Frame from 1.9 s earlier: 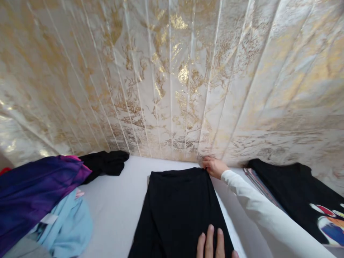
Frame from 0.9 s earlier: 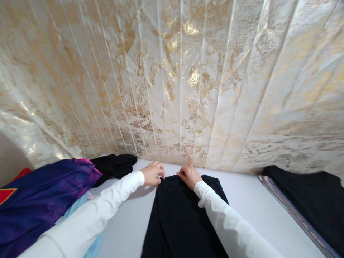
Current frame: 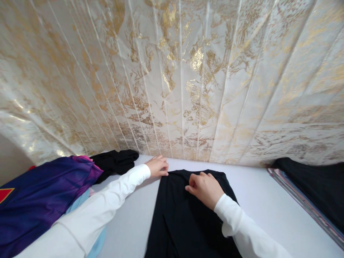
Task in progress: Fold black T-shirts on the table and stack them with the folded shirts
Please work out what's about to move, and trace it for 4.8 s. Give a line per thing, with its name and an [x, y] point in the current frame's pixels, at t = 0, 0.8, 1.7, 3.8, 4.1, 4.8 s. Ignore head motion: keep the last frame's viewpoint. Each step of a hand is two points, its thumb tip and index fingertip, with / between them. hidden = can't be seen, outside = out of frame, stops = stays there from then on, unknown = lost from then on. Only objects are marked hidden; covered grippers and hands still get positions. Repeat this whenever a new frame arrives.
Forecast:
plain black T-shirt: [192, 222] [198, 218] [199, 225] [194, 225] [199, 225] [196, 223]
left hand: [167, 175]/[164, 173] [177, 170]/[174, 169] [178, 168]/[183, 163] unknown
right hand: [188, 187]/[192, 188] [216, 170]/[216, 171] [223, 167]/[220, 166] [218, 181]/[214, 168] [233, 180]/[227, 166] [213, 193]/[210, 175]

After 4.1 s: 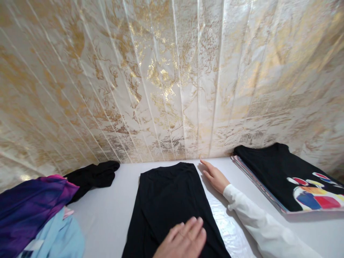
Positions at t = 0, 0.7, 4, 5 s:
plain black T-shirt: [173, 215] [173, 215] [164, 249] [172, 231]
left hand: [194, 253]/[200, 223] [141, 179]/[150, 171] outside outside/[132, 230]
right hand: [204, 171]/[199, 161] [186, 186]/[184, 171] outside [212, 227]/[207, 213]

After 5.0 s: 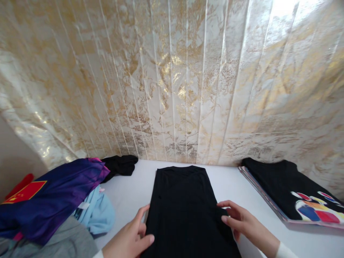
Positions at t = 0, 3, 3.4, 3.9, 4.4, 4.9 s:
plain black T-shirt: [185, 214] [184, 214] [183, 214] [183, 211] [181, 211] [182, 206]
right hand: [219, 215]/[215, 206] [210, 238]/[200, 214] [208, 237]/[197, 214] [160, 215]/[158, 211] [166, 210]/[167, 214] [177, 216]/[170, 210]

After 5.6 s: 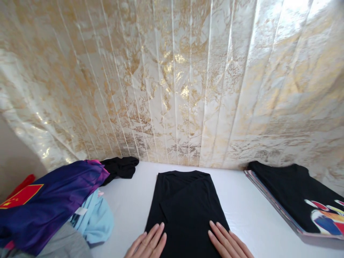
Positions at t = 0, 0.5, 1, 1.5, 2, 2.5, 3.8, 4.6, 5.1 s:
plain black T-shirt: hidden hidden [193, 221] [195, 226] [191, 214] [191, 211] [191, 209] [195, 229] [194, 229]

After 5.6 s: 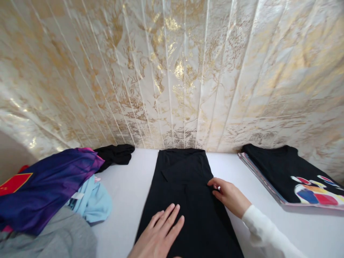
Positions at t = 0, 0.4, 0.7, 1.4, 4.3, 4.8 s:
plain black T-shirt: [185, 201] [181, 199] [181, 198] [181, 198] [184, 219] [182, 190]
left hand: outside/[188, 221] [162, 190]/[166, 182] [168, 187]/[166, 186] [157, 183]/[161, 176] outside unknown
right hand: [215, 192]/[208, 186] [202, 204]/[198, 187] [193, 217]/[193, 190] [194, 217]/[192, 190] unknown

